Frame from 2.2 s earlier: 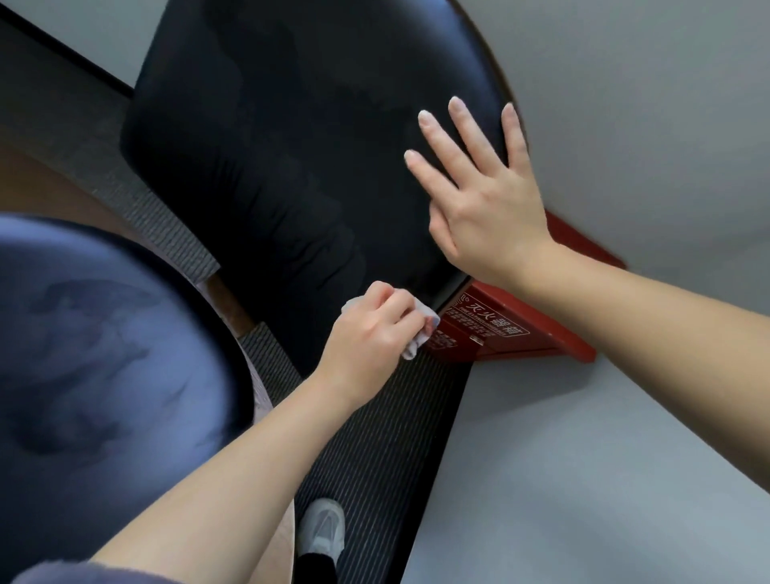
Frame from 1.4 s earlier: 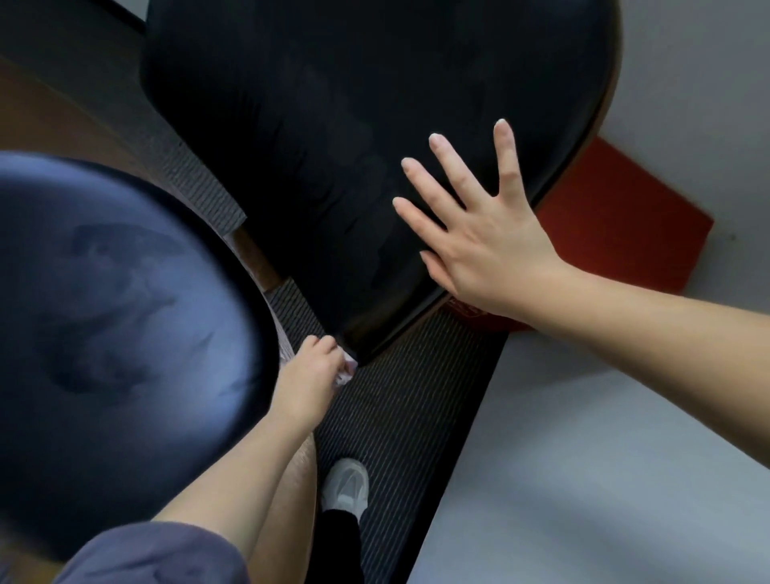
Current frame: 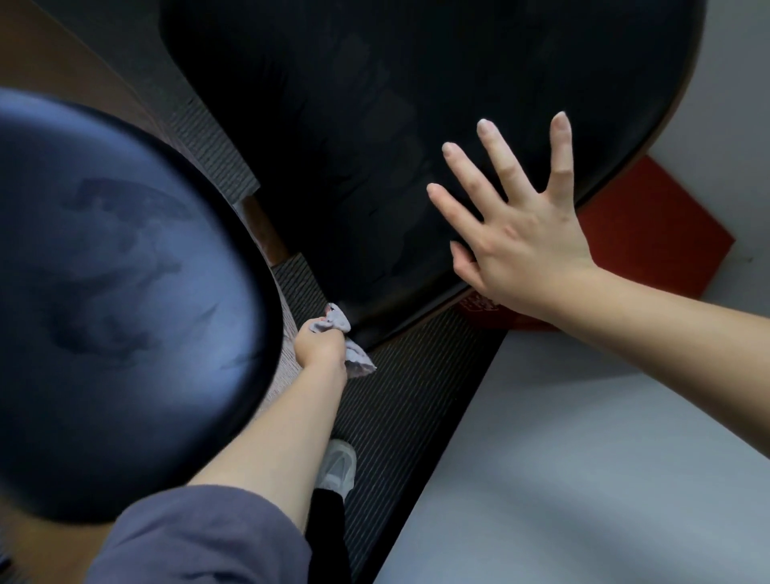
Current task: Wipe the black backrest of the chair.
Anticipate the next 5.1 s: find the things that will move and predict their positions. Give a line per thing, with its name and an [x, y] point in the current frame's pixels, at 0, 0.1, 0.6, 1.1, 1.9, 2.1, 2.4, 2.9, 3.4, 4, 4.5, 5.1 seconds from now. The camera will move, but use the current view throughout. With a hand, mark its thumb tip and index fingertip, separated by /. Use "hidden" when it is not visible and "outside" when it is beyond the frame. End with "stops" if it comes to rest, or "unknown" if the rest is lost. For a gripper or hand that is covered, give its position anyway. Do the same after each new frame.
light grey patterned cloth: [344, 341] [336, 319] [299, 243] outside outside outside [155, 22] outside outside outside [178, 78] [230, 155]
left hand: [331, 324]/[334, 319] [326, 311]/[331, 305] [281, 232]/[281, 218] [219, 62]/[213, 40] [257, 12]/[185, 23] [250, 30]/[187, 47] [255, 57]/[199, 77] [247, 42]/[186, 48] [306, 1]/outside [272, 94]/[225, 61] [277, 159]/[240, 134] [318, 250]/[296, 240]
right hand: [455, 236]/[443, 181] [456, 236]/[445, 180] [335, 203]/[337, 170] outside outside outside outside/[161, 26] outside outside outside [182, 74]/[188, 83] [231, 146]/[232, 153]

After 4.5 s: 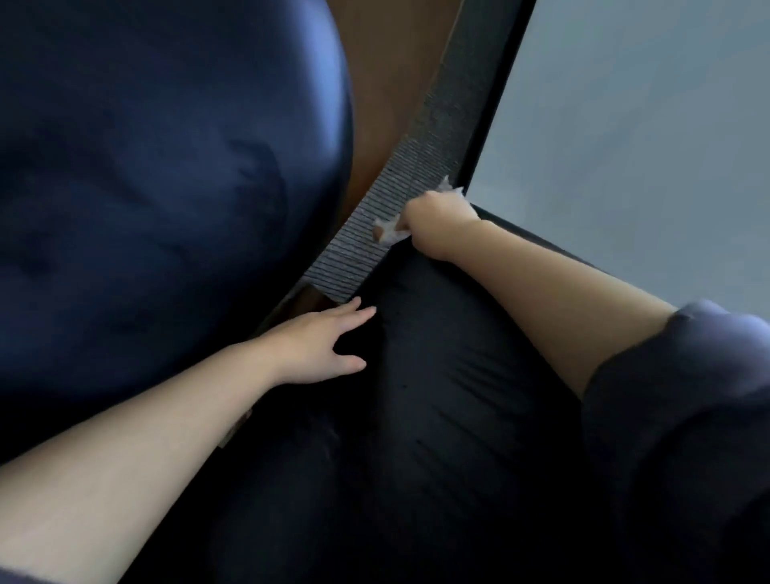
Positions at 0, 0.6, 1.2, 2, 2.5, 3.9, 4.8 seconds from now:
light grey patterned cloth: [411, 217] [354, 278] [309, 333] [265, 396] [296, 401] [201, 473] [238, 429]
left hand: [367, 361]/[380, 301] [277, 431]/[283, 374] [237, 496]/[241, 426] [189, 571]/[203, 477] [238, 509]/[251, 439] [150, 518]/[168, 503] [176, 556]/[182, 496]
right hand: [417, 225]/[410, 223] [363, 282]/[357, 275] [319, 340]/[313, 331] [270, 415]/[260, 397] [302, 436]/[274, 416] [225, 472]/[183, 483] [261, 450]/[221, 443]

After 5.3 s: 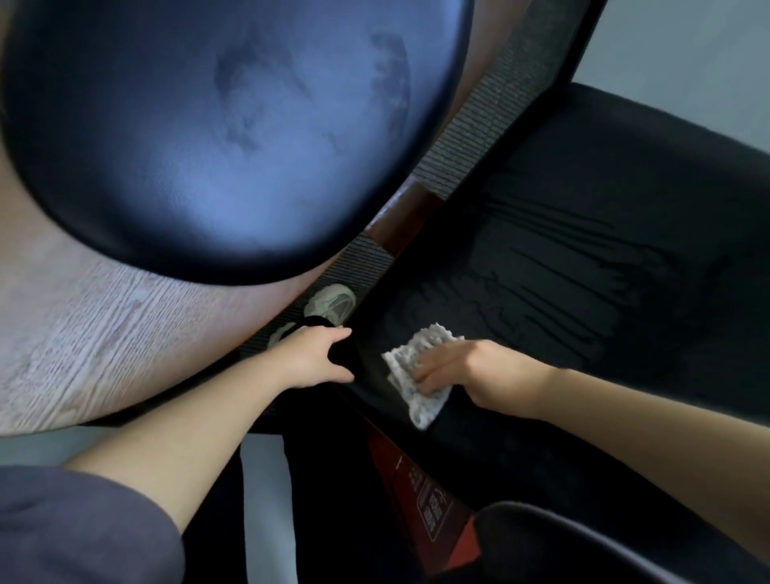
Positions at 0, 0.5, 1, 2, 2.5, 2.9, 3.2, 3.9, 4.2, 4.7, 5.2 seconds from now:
light grey patterned cloth: [421, 368] [482, 406] [427, 307] [491, 197] [543, 113] [558, 125] [546, 177] [597, 106] [734, 167] [627, 345] [682, 251]
left hand: [354, 377]/[348, 325] [373, 389]/[366, 332] [382, 353]/[376, 304] [418, 328]/[404, 263] [445, 290]/[437, 224] [447, 291]/[445, 219] [487, 229]/[466, 194] [601, 76]/[602, 74] [713, 185]/[731, 161] [612, 335]/[633, 339] [660, 248]/[682, 251]
right hand: [475, 377]/[424, 386] [536, 420]/[479, 424] [440, 336]/[421, 330] [497, 221]/[481, 209] [526, 143]/[521, 128] [559, 150]/[549, 135] [555, 174]/[543, 164] [723, 245]/[731, 223] outside outside [741, 320]/outside

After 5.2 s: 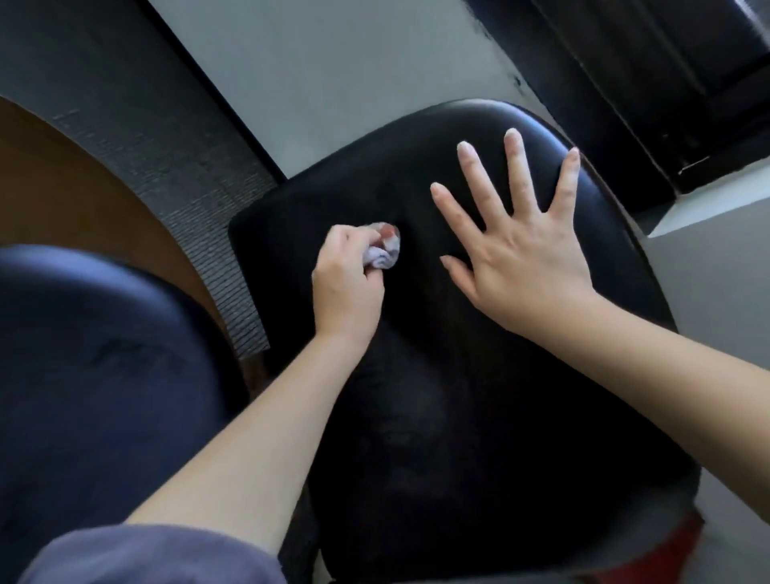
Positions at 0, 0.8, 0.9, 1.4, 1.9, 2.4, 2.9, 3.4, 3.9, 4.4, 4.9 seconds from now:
light grey patterned cloth: [381, 246] [378, 346] [384, 377] [325, 284] [292, 296] [377, 455] [400, 308] [482, 513] [413, 383] [373, 450] [485, 543]
left hand: [371, 260]/[382, 246] [366, 362]/[383, 335] [370, 395]/[391, 378] [318, 304]/[330, 285] [280, 317]/[296, 301] [362, 479]/[386, 446] [379, 323]/[390, 307] [472, 530]/[496, 509] [400, 400]/[408, 382] [353, 469]/[371, 452] [473, 507]/[483, 524]
right hand: [447, 254]/[447, 179] [430, 270]/[436, 186] [429, 270]/[435, 186] [432, 269]/[436, 187] [425, 333]/[417, 266] [425, 337]/[417, 270] [502, 351]/[493, 289] [509, 349]/[498, 290] [504, 355]/[499, 292] [502, 360]/[497, 292] [515, 397]/[501, 342]

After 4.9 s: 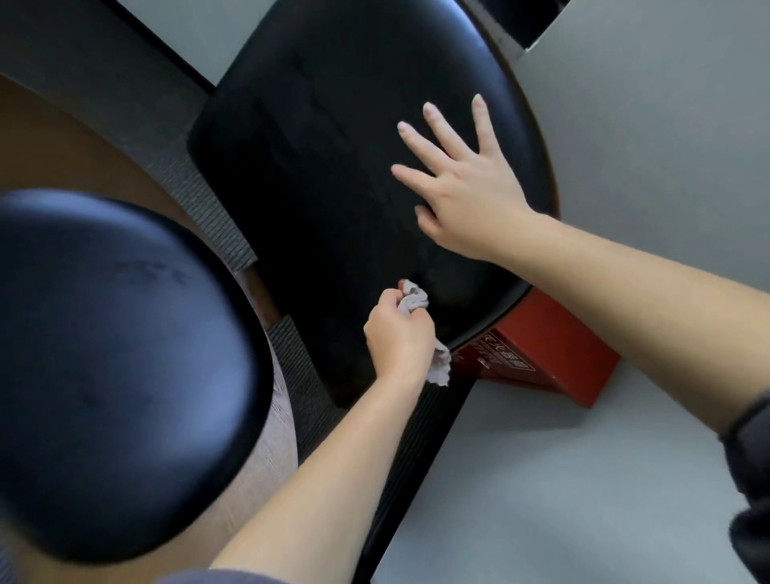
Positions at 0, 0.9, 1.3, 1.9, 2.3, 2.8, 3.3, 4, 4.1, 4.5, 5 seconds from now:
light grey patterned cloth: [421, 325] [604, 157] [507, 260] [429, 267] [434, 192] [400, 123] [342, 103] [257, 129] [250, 66] [210, 103] [235, 205]
left hand: [410, 304]/[418, 312] [410, 304]/[401, 256] [361, 343]/[374, 283] [322, 333]/[327, 281] [308, 316]/[310, 262] [292, 245]/[286, 188] [264, 228]/[255, 178] [252, 251]/[245, 204] [250, 249]/[245, 203] [257, 267]/[251, 220] [247, 319]/[232, 275]
right hand: [421, 205]/[407, 169] [608, 201]/[598, 151] [493, 292]/[481, 265] [409, 285]/[406, 294] [428, 218]/[420, 227] [394, 156]/[383, 156] [339, 126]/[337, 131] [262, 149]/[258, 153] [269, 101]/[254, 95] [230, 129]/[217, 127] [234, 227]/[239, 231]

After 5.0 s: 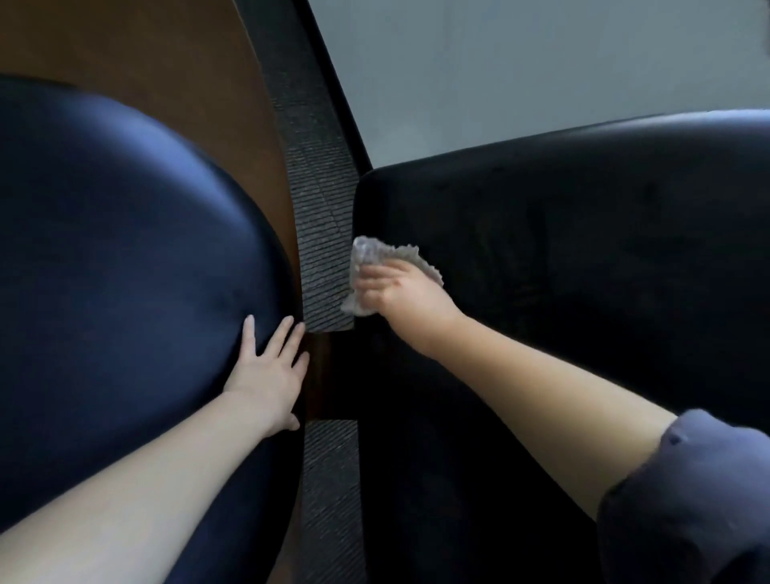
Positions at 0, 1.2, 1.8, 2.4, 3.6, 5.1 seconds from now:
light grey patterned cloth: [383, 272] [412, 561] [506, 260] [485, 244] [699, 475] outside
left hand: [299, 416]/[307, 341] [258, 577]/[278, 446] [413, 447]/[397, 345] [436, 390]/[436, 304] [447, 483]/[518, 424] [372, 538]/[444, 488]
right hand: [372, 299]/[361, 300] outside/[389, 577] [511, 302]/[478, 278] [478, 279]/[443, 252] [695, 524]/[636, 479] outside

